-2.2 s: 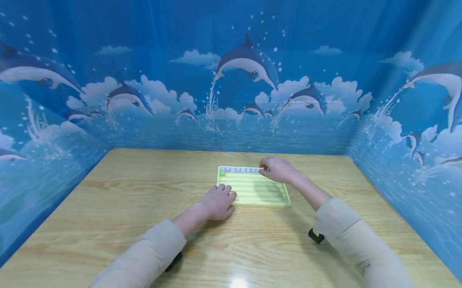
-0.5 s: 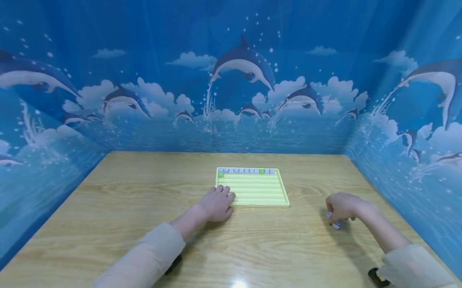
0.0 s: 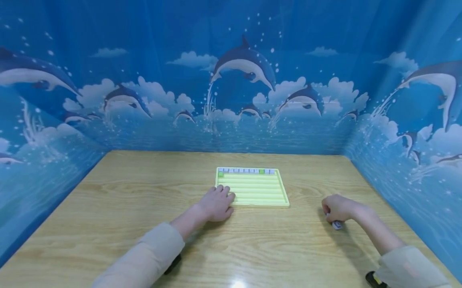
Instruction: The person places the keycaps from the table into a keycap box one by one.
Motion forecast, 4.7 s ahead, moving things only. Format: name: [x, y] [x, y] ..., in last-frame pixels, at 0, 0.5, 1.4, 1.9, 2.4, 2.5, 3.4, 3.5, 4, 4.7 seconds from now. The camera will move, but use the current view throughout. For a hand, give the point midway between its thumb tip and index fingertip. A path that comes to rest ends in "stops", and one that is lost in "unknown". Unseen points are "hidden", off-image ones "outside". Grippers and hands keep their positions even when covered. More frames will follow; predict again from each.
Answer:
small pale lavender keycap: [325, 210] [321, 206] [296, 191] [288, 189] [273, 186] [270, 185] [256, 176] [253, 175] [244, 172] [231, 172]
right hand: [327, 217] [320, 209] [293, 191] [284, 190] [271, 187] [268, 187] [253, 177] [250, 176] [241, 175] [229, 174]

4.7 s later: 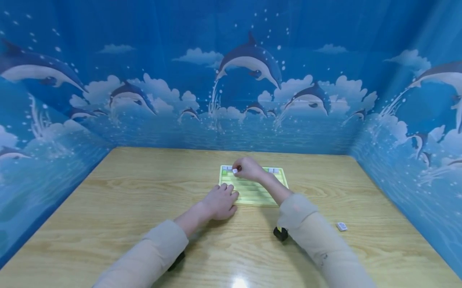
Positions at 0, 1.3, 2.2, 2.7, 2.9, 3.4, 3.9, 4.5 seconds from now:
right hand: [233, 173] [230, 173] [229, 173] [234, 172] [241, 171] [256, 171] [276, 178] [309, 192]

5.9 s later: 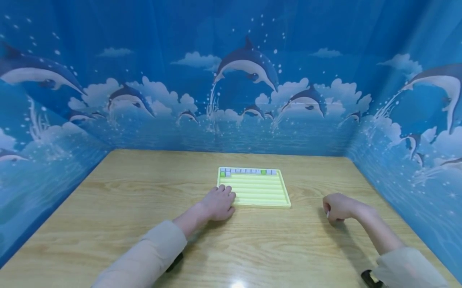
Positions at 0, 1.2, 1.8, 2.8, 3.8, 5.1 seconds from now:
small pale lavender keycap: [328, 214] [291, 190] [276, 183] [255, 177] [243, 173] [234, 173]
right hand: [331, 217] [290, 191] [274, 184] [252, 179] [242, 175] [233, 174]

